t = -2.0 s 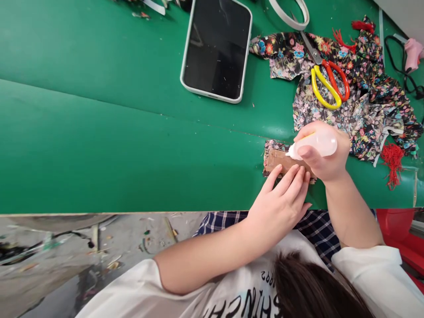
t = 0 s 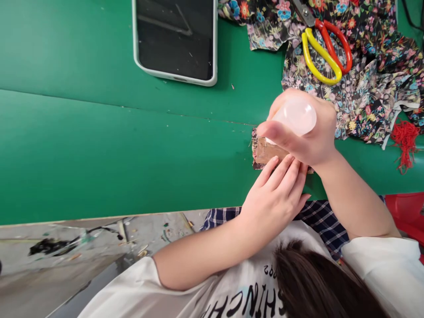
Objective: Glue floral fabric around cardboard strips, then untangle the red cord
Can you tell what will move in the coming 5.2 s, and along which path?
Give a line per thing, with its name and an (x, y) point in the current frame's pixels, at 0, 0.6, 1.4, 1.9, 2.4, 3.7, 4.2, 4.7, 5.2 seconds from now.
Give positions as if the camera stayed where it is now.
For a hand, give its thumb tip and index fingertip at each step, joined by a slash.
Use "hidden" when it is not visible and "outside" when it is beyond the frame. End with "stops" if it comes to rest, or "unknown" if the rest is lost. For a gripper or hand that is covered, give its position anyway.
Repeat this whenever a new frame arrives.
white glue bottle: (294, 117) (309, 120) (337, 130) (347, 134) (357, 135) (338, 131) (322, 128) (301, 122) (282, 114)
right hand: (231, 140)/(268, 126) (248, 140)/(288, 128) (316, 139)/(313, 135) (329, 139)/(324, 140) (343, 134)/(333, 139) (314, 142)/(314, 137) (291, 142)/(297, 134) (256, 150)/(279, 128) (226, 146)/(257, 120)

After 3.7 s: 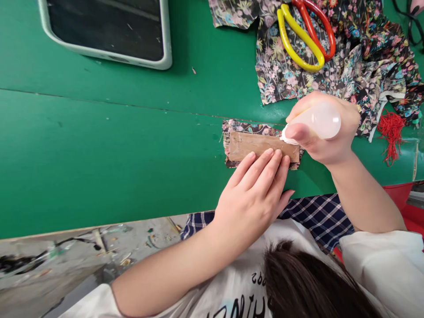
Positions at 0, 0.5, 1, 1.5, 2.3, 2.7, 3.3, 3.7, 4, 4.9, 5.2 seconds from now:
white glue bottle: (316, 122) (296, 117) (269, 111) (242, 101) (272, 111) (297, 116) (331, 126) (338, 127) (324, 122) (271, 97) (245, 99)
right hand: (283, 134)/(293, 130) (253, 135)/(272, 127) (205, 147)/(248, 120) unknown

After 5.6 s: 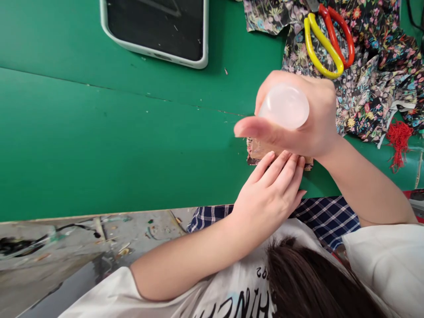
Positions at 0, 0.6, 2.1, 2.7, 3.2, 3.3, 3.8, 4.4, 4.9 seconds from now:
white glue bottle: (284, 107) (327, 119) (330, 105) (332, 112) (343, 115) (335, 112) (337, 114) (359, 130) (350, 129)
right hand: (228, 138)/(261, 117) (292, 136)/(300, 128) (308, 116)/(309, 125) (306, 110)/(314, 128) (319, 111)/(320, 129) (319, 115)/(315, 127) (319, 118)/(314, 127) (344, 128)/(333, 137) (333, 125)/(322, 132)

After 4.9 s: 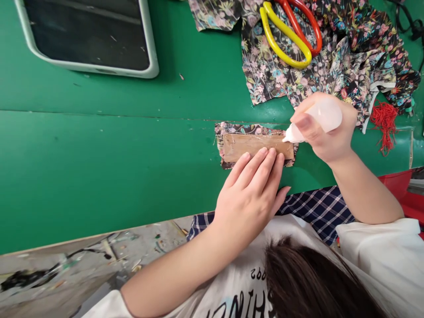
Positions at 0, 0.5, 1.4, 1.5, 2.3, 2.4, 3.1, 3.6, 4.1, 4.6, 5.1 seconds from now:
white glue bottle: (317, 118) (350, 119) (300, 111) (275, 109) (288, 49) (267, 49) (278, 74) (199, 98) (202, 101) (298, 3) (232, 67)
left hand: (285, 186)/(283, 157) (287, 185)/(284, 157) (274, 184)/(286, 163) (270, 183)/(284, 162) (274, 186)/(288, 164) (274, 186)/(288, 163) (277, 187)/(289, 163) (270, 188)/(288, 164) (270, 186)/(287, 165) (278, 187)/(289, 163) (275, 185)/(288, 163)
right hand: (293, 118)/(294, 126) (353, 103)/(326, 118) (258, 117)/(281, 119) (217, 124)/(258, 119) (299, 18)/(269, 47) (267, 33)/(253, 46) unknown

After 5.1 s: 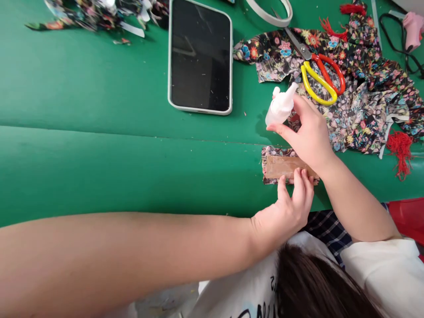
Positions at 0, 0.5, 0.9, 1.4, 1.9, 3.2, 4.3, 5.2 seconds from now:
left hand: (301, 198)/(312, 180) (300, 200)/(310, 181) (301, 201)/(312, 193) (300, 198)/(308, 192) (303, 201)/(310, 190) (315, 199)/(311, 172) (313, 192)/(314, 172) (314, 197)/(308, 173)
right hand: (267, 124)/(268, 100) (316, 148)/(309, 151) (310, 148)/(305, 153) (312, 153)/(310, 158) (314, 156)/(310, 161) (321, 160)/(314, 163) (323, 172)/(315, 170) (320, 173)/(312, 159)

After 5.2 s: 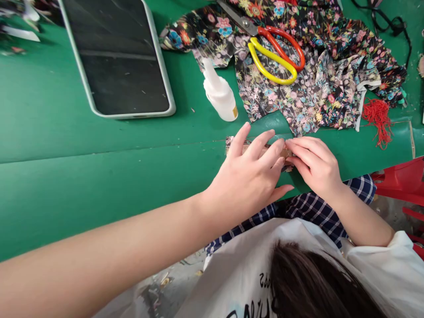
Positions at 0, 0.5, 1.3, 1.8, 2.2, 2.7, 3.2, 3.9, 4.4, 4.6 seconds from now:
cardboard strip with floral fabric backing: (261, 153) (264, 151) (261, 159) (259, 159) stops
left hand: (290, 184)/(281, 161) (298, 189)/(277, 168) (242, 141)/(244, 144) (232, 145)/(243, 141) (230, 148)/(240, 149) (230, 153)/(237, 152) (237, 197)/(244, 190) (269, 205)/(271, 180) stops
right hand: (292, 159)/(279, 146) (285, 168)/(277, 161) (277, 165)/(276, 165) (276, 166)/(278, 166) (275, 165)/(278, 166) (275, 165)/(277, 165) (276, 164)/(276, 168) (276, 166)/(274, 167) (273, 161)/(258, 142) (272, 161)/(258, 141)

